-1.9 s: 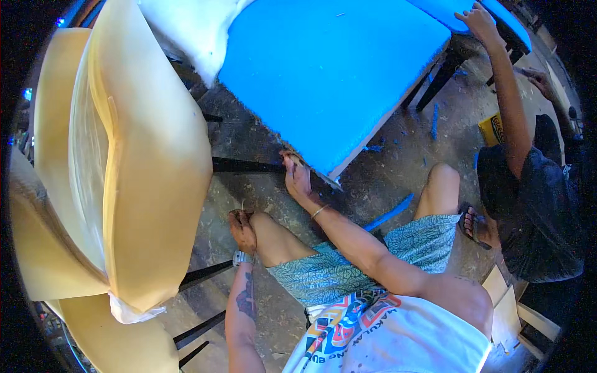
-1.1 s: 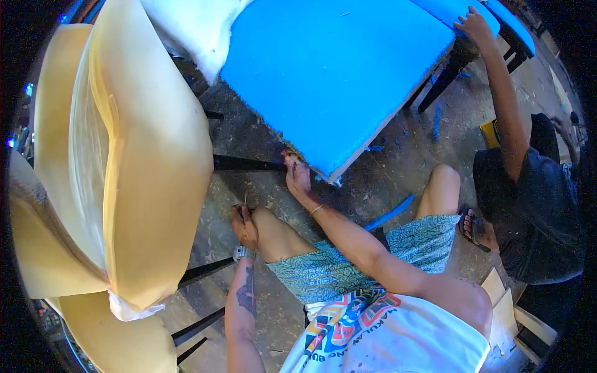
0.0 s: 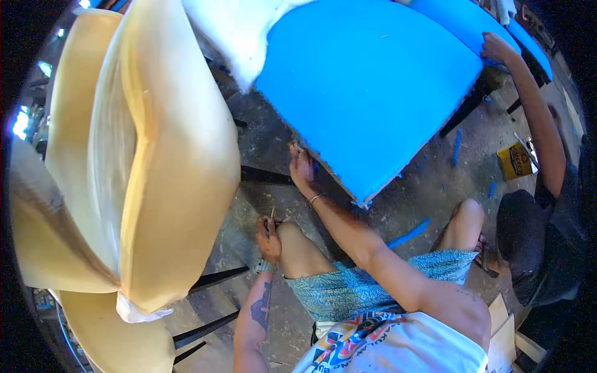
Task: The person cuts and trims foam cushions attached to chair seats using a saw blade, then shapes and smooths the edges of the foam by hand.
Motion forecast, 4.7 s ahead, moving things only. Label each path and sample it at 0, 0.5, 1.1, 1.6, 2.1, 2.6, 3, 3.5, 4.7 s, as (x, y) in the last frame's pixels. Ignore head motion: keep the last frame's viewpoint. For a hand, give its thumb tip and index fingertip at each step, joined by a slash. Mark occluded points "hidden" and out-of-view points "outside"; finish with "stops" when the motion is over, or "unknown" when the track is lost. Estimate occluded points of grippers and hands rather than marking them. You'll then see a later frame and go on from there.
saw blade knife with white handle: (298, 146) (291, 134) (285, 129) (306, 103) (374, 32) (385, 34) (393, 35) stops
thin toothpick-like stick: (272, 214) (274, 215) (271, 216) (265, 217) (261, 212) (283, 123) (310, 34) (312, 31) (311, 36)
left hand: (271, 221)/(272, 220) (273, 221)/(276, 221) (269, 224)/(272, 223) (275, 220)/(278, 219) (279, 208)/(282, 207) (273, 138)/(274, 123) (303, 36)/(297, 37) (310, 37)/(304, 38) (307, 41)/(302, 42)
right hand: (292, 154)/(292, 149) (284, 136)/(287, 130) (278, 132)/(281, 125) (288, 187)/(290, 182) (383, 103)/(396, 68) (384, 45)/(391, 28) (533, 285)/(536, 280) unknown

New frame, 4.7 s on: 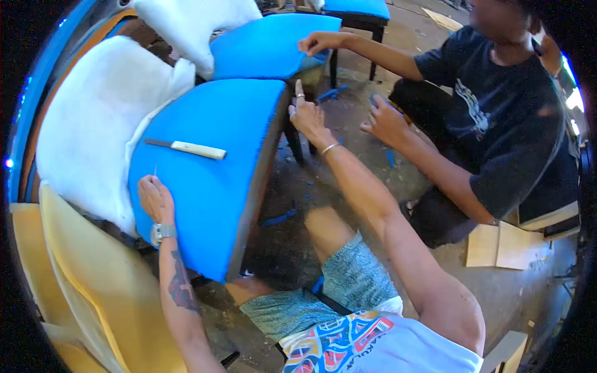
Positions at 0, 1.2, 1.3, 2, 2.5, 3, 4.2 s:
right hand: (294, 107)/(300, 83) (295, 96)/(291, 76) (293, 99)/(289, 79) (277, 198)/(283, 182) (278, 220)/(280, 212) (258, 234)/(263, 233) (268, 231)/(272, 229)

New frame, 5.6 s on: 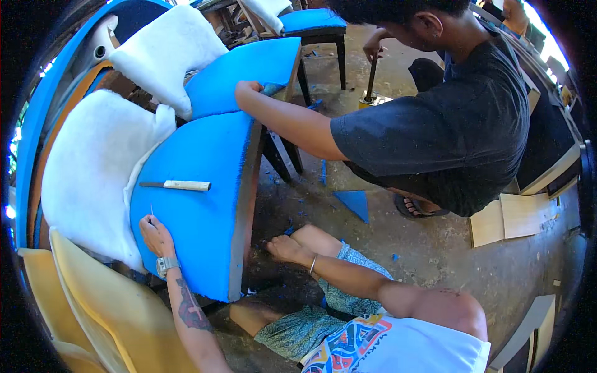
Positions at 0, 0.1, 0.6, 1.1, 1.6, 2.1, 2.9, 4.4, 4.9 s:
right hand: (271, 250)/(273, 248) (270, 250)/(272, 248) (270, 251)/(273, 249) (270, 250)/(274, 249) (271, 250)/(274, 248) (273, 251)/(275, 249) (274, 255)/(277, 252) (271, 253)/(274, 247) (218, 229)/(235, 195)

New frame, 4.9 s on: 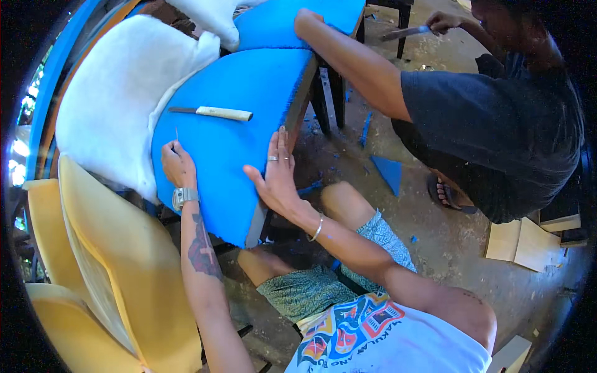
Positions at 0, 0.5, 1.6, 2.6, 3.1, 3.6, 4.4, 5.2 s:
right hand: (249, 166)/(275, 133) (231, 252)/(240, 207) (294, 227)/(293, 220) (308, 258)/(308, 247) (311, 259)/(311, 248) (311, 258)/(312, 248) (328, 79)/(327, 58) (305, 153)/(296, 120)

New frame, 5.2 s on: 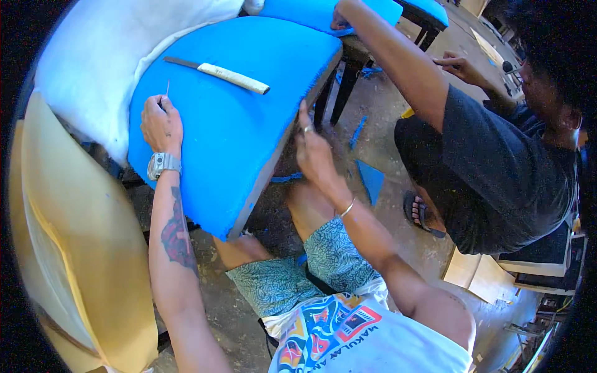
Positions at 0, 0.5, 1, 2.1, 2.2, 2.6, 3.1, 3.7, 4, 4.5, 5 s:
thin toothpick-like stick: (168, 89) (171, 86) hidden hidden hidden (156, 93) (156, 98) (154, 98) (151, 95) stops
left hand: (164, 99)/(161, 99) (167, 95)/(167, 97) (200, 204)/(201, 205) (208, 186)/(208, 168) (170, 127)/(167, 115) (153, 102)/(151, 102) (153, 106)/(153, 108) (152, 104)/(151, 102) (150, 103)/(150, 101) (150, 99)/(149, 98) (150, 99)/(148, 97)
right hand: (303, 142)/(305, 106) (253, 259)/(233, 232) (268, 187)/(261, 152) (279, 169)/(271, 139) (288, 140)/(286, 112) (307, 46)/(314, 40) (229, 22)/(242, 24) (264, 28)/(276, 25) (305, 40)/(321, 38) (272, 250)/(268, 239) (271, 259)/(278, 256)

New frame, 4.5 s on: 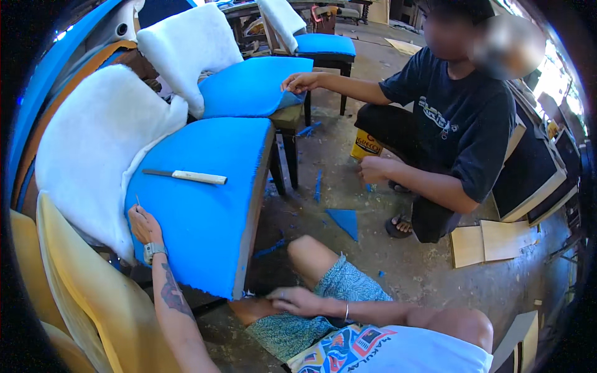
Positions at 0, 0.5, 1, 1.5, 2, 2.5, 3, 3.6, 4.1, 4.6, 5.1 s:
right hand: (278, 307)/(272, 300) (286, 320)/(291, 316) (284, 321)/(289, 318) (287, 323)/(292, 318) (291, 320)/(293, 315) (261, 265)/(252, 242) (173, 207)/(175, 191) (206, 235)/(207, 231) (220, 264)/(212, 261) (257, 288)/(256, 285) (286, 315)/(284, 306)

